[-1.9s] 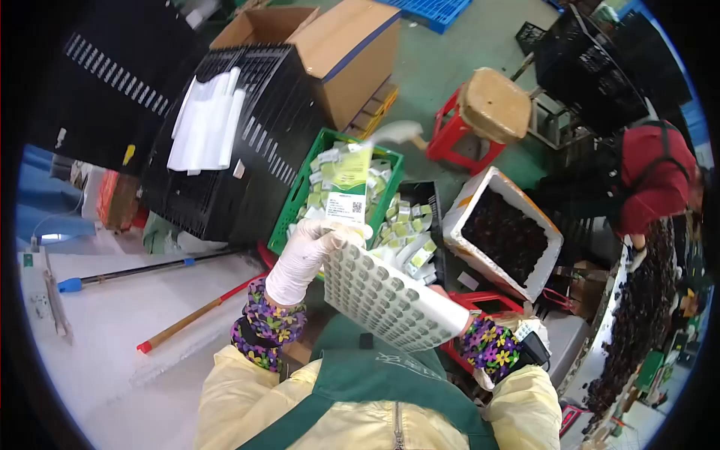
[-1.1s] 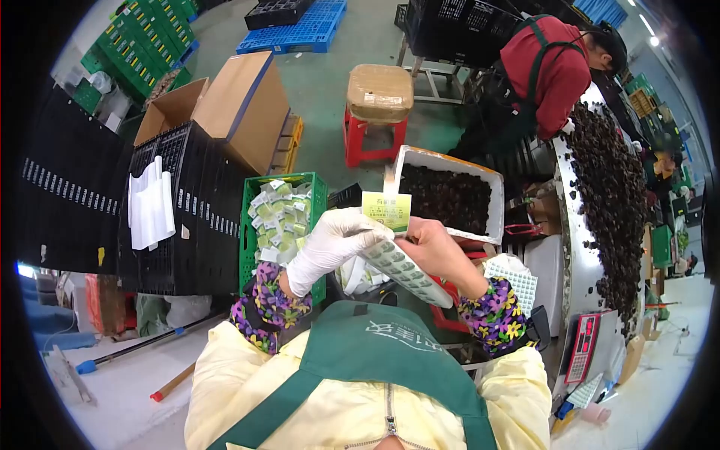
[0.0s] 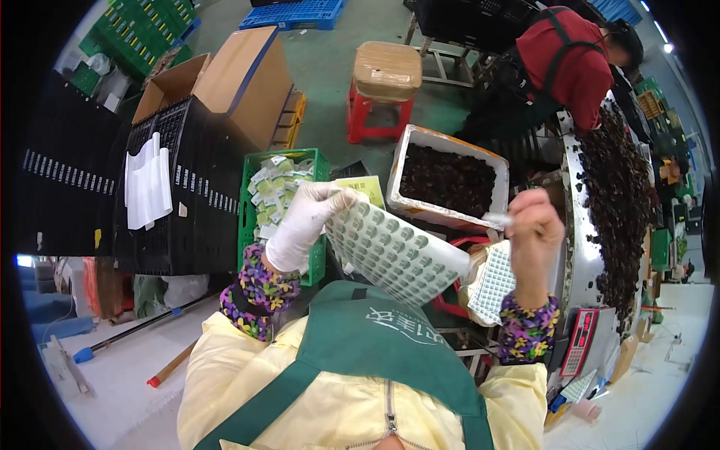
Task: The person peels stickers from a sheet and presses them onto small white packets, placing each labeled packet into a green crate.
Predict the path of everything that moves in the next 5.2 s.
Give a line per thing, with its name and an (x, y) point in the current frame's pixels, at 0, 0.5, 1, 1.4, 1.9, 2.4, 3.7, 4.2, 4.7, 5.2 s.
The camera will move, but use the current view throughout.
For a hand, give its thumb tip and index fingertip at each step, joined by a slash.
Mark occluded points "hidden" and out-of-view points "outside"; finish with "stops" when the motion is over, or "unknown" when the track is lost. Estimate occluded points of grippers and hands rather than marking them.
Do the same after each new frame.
sheet of round green stickers: (391, 252) (405, 238) (404, 261) (395, 267) (407, 271) (406, 254) (390, 242) (384, 238) (414, 297) (397, 264)
strip of green and white labels: (360, 190) (375, 207) (387, 226) (380, 211) (384, 202) (379, 205) (351, 194) (352, 194) (403, 214) (373, 217)
left hand: (358, 194)/(364, 204) (371, 218)/(374, 220) (388, 244)/(393, 238) (381, 249)/(387, 242) (385, 253)/(390, 250) (388, 245)/(392, 240) (359, 216)/(362, 213) (364, 216)/(367, 215) (396, 278)/(402, 273) (387, 254)/(391, 247)
right hand: (510, 218)/(514, 224) (494, 158)/(500, 161) (404, 228)/(402, 223) (404, 200)/(411, 198) (398, 173)/(401, 179) (410, 215)/(411, 200) (428, 249)/(434, 245) (419, 243)/(415, 239) (421, 157)/(420, 161) (401, 232)/(403, 237)

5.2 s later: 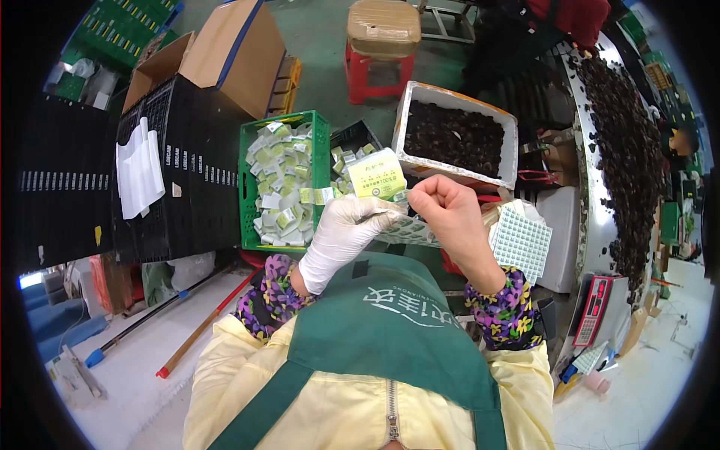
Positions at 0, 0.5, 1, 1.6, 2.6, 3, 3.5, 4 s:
sheet of round green stickers: (407, 231) (431, 244) (405, 237) (420, 273) (397, 224) (395, 226) (411, 231) (422, 278)
strip of green and white labels: (377, 178) (393, 177) (375, 189) (407, 176) (359, 181) (362, 183) (368, 181) (406, 174)
left hand: (395, 220)/(399, 211) (409, 232)/(412, 220) (395, 225)/(398, 216) (405, 258)/(407, 251) (377, 211)/(383, 205) (380, 199)/(381, 197) (385, 206)/(390, 200) (406, 257)/(409, 251)
right hand: (410, 193)/(412, 200) (408, 185)/(413, 191) (417, 199)/(417, 182) (427, 163)/(423, 170) (425, 215)/(429, 201) (421, 215)/(428, 204) (429, 197)/(435, 197) (443, 120)/(441, 125)

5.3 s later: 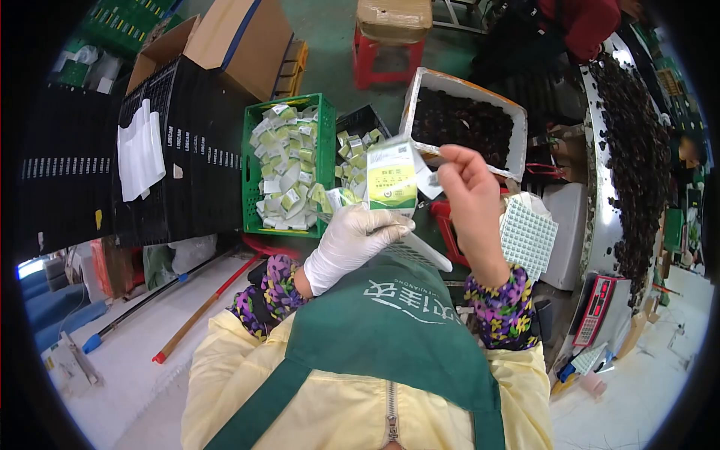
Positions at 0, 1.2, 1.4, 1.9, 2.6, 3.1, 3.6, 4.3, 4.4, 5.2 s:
sheet of round green stickers: (423, 250) (420, 243) (415, 240) (402, 221) (428, 243) (418, 244) (418, 250) (418, 260) (423, 253) (422, 234)
strip of green and white labels: (391, 177) (387, 187) (384, 185) (376, 176) (391, 184) (386, 194) (422, 168) (413, 162) (407, 170) (387, 187)
small round green sticker: hidden hidden hidden (390, 188) (428, 121) (417, 131) (457, 119) (448, 96) (434, 100) hidden
left hand: (405, 235)/(407, 226) (405, 231)/(407, 221) (405, 233)/(409, 220) (389, 201)/(389, 193) (403, 226)/(405, 221) (398, 232)/(401, 226) (409, 220)/(411, 205) (398, 233)/(405, 228) (405, 228)/(411, 223) (400, 224)/(405, 211)
right hand: (441, 165)/(437, 155) (418, 194)/(420, 177) (413, 194)/(415, 179) (419, 203)/(428, 202) (412, 175)/(429, 136) (407, 182)/(422, 142) (451, 162)/(460, 131) (438, 141)/(452, 105) (430, 144)/(442, 110) (425, 176)/(442, 160)

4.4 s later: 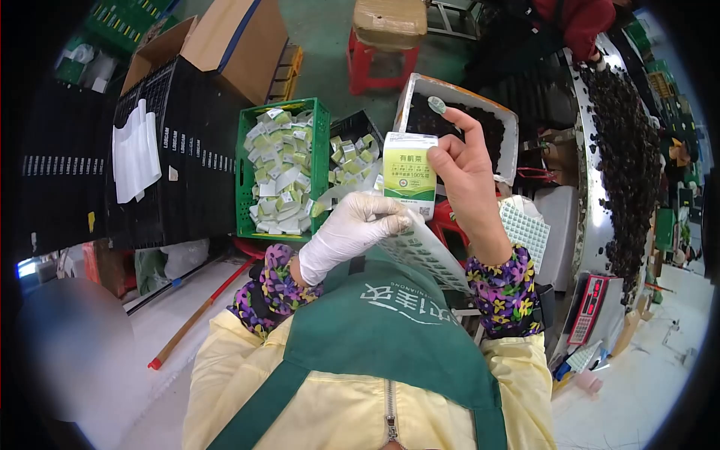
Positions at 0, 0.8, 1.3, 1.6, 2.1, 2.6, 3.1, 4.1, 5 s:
sheet of round green stickers: (425, 253) (424, 235) (397, 213) (411, 203) (403, 213) (386, 212) (432, 270) (431, 262) (427, 246)
strip of green and white labels: (409, 172) (390, 189) (349, 164) (370, 160) (353, 163) (352, 159) (412, 164) (413, 166) (403, 182)
left hand: (407, 228)/(413, 224) (403, 225)/(408, 212) (336, 175)/(342, 174) (359, 162)/(363, 155) (356, 172)/(358, 164) (359, 184)/(363, 177) (406, 248)/(414, 243) (408, 251)/(414, 246) (404, 245)/(408, 237)
right hand: (432, 147)/(444, 115) (425, 179)/(441, 164) (476, 204)/(479, 184) (466, 211)/(470, 203) (467, 195)/(473, 198) (478, 174)/(476, 180) (452, 91)/(449, 99) (439, 129)/(435, 143) (424, 166)/(423, 177)

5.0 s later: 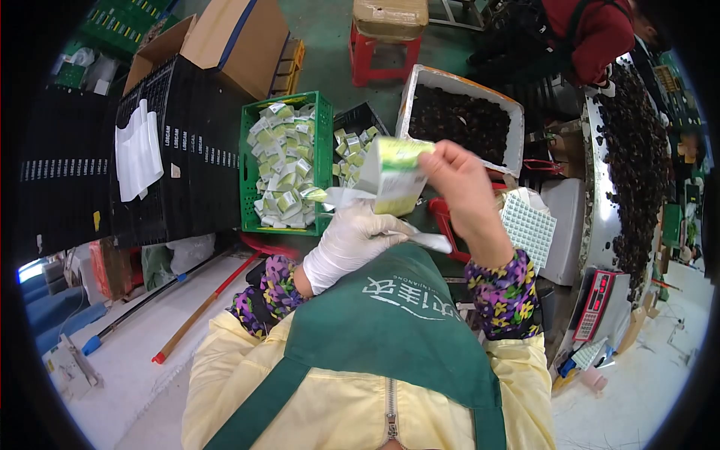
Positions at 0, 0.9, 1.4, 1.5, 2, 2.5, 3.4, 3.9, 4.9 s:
sheet of round green stickers: (425, 240) (412, 219) (420, 208) (407, 211) (397, 214) (398, 210) (418, 207) (421, 213) (411, 211)
strip of green and white labels: (398, 174) (383, 197) (390, 184) (380, 178) (372, 168) (370, 170) (382, 173) (386, 174) (379, 185)
left hand: (401, 239)/(405, 230) (392, 234)/(398, 225) (390, 226)/(399, 214) (384, 205)/(385, 194) (365, 173)/(366, 167) (370, 183)/(373, 178) (401, 230)/(403, 218) (400, 234)/(408, 220) (398, 222)/(396, 213)
right hand: (419, 157)/(419, 168) (407, 184)/(411, 160) (444, 170)/(442, 150) (453, 184)/(453, 163) (444, 206)/(452, 196) (442, 175)/(448, 174) (424, 165)/(422, 174) (405, 175)/(407, 186) (411, 176)/(423, 167)

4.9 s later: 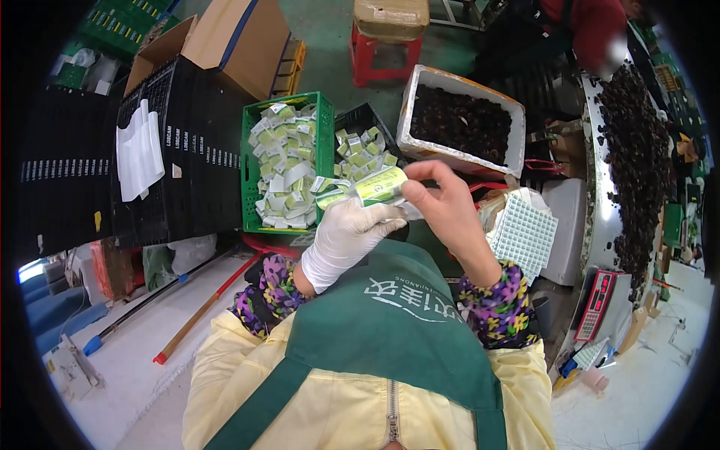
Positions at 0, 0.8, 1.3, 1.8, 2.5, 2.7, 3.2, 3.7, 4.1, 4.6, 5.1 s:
sheet of round green stickers: (412, 211) (406, 231) (400, 230) (392, 183) (379, 197) (395, 207) (418, 250) (421, 214) (397, 244) (337, 212) (354, 221)
strip of green and white labels: (380, 186) (382, 182) (380, 169) (333, 141) (369, 154) (359, 153) (425, 147) (427, 146) (442, 151) (456, 148) (498, 142)
left hand: (399, 223)/(397, 213) (400, 225)/(404, 218) (393, 204)/(396, 198) (341, 151)/(347, 149) (376, 159)/(379, 161) (380, 178)/(383, 168) (420, 243)/(417, 232) (419, 238)/(416, 213) (388, 269)/(386, 249) (312, 144)/(323, 160) (410, 173)/(411, 174)
right hand: (412, 177)/(424, 167) (406, 192)/(407, 173) (422, 188)/(419, 169) (448, 174)/(454, 176) (396, 175)/(394, 169) (429, 153)/(433, 157) (454, 115)/(452, 122) (465, 116)/(461, 121) (498, 111)/(493, 113) (520, 96)/(515, 99) (561, 66)/(554, 71)

